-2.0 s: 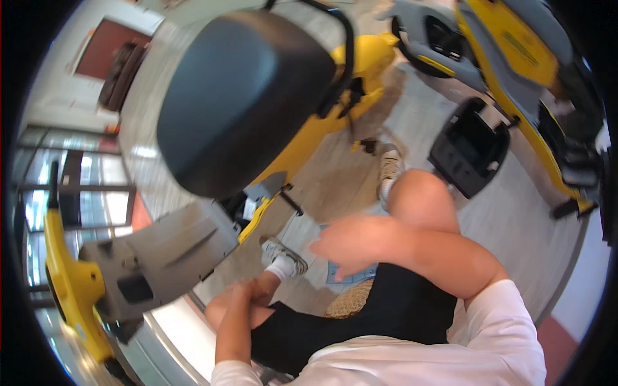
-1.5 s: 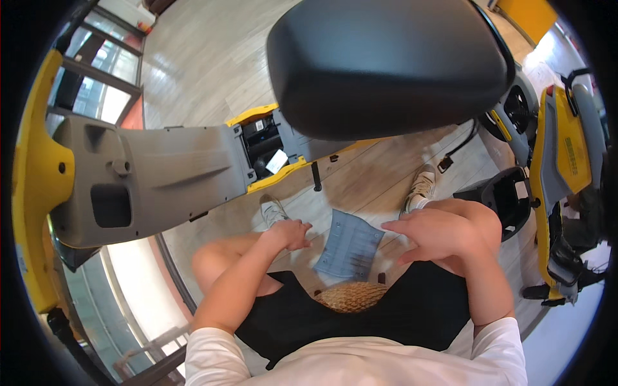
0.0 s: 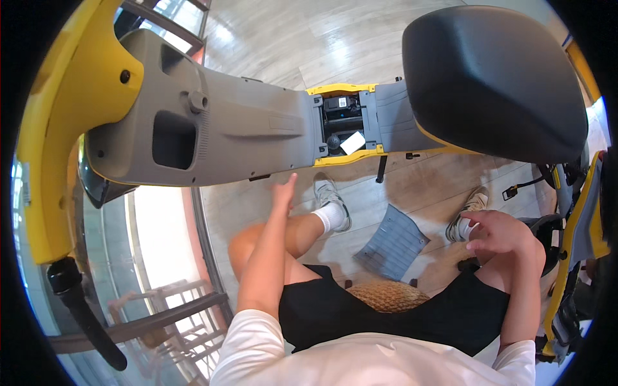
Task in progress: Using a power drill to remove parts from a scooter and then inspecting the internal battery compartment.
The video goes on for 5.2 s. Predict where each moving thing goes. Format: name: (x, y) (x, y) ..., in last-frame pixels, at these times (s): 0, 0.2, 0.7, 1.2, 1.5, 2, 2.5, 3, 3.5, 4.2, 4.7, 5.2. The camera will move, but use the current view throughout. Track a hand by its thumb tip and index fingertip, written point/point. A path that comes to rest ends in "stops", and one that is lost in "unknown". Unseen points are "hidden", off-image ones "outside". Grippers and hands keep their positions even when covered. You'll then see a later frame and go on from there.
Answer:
left hand: (286, 179)/(271, 185) (254, 158)/(240, 171) (301, 185)/(284, 187) (276, 151)/(275, 117) (282, 141)/(275, 113) (280, 144)/(270, 117) (281, 143)/(271, 119) (279, 131)/(272, 117) (308, 112)/(299, 92) (328, 115)/(313, 94) stops
right hand: (466, 248)/(462, 215) (470, 251)/(467, 217) (464, 249)/(462, 214) (467, 249)/(463, 215) (473, 245)/(467, 212) (477, 250)/(474, 218) (466, 247)/(461, 215) (460, 247)/(453, 214) (450, 264)/(445, 235) (446, 231)/(438, 205) (435, 223)/(426, 197) (435, 226)/(427, 200)

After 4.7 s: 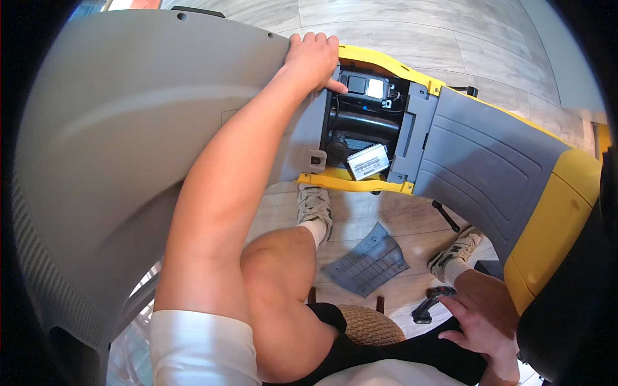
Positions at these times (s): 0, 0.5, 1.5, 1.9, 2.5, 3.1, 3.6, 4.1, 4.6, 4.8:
grey plastic battery cover panel: (366, 261) (366, 261) (366, 261) (366, 261) (366, 261) (354, 269) (382, 287) (405, 357) (411, 331) (403, 291)
left hand: (342, 90)/(324, 47) (341, 89)/(325, 44) (333, 96)/(329, 46) (324, 99)/(326, 41) (340, 238)/(344, 224) (349, 242)/(353, 233) (354, 266)/(364, 254) (356, 337)/(380, 329) (354, 325)/(361, 305) (338, 252)/(320, 223)
right hand: (441, 338)/(445, 298) (440, 339)/(444, 300) (445, 339)/(449, 303) (429, 350)/(435, 319) (412, 365)/(415, 354) (421, 356)/(423, 344) (417, 334)/(432, 309) (450, 323)/(427, 304) (446, 295)/(430, 286) (437, 306)/(430, 285)

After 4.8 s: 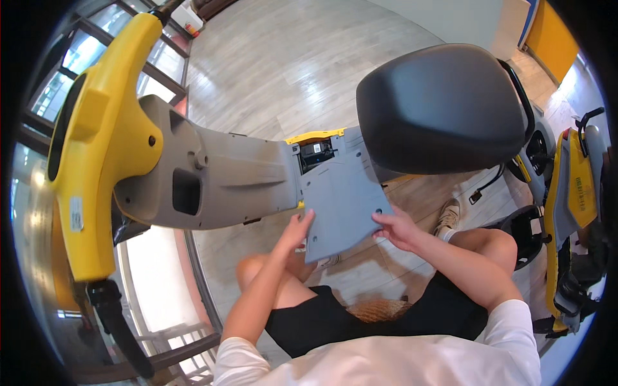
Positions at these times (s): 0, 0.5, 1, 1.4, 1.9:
grey plastic battery cover panel: (343, 205) (332, 206) (338, 222) (348, 256) (314, 199)
left hand: (315, 214)/(309, 215) (313, 208)/(308, 205) (326, 231)/(321, 222) (338, 260)/(330, 249) (303, 202)/(297, 203)
right hand: (377, 212)/(371, 208) (385, 226)/(383, 224) (376, 240)/(380, 235) (378, 251)/(383, 239) (368, 246)/(377, 218)

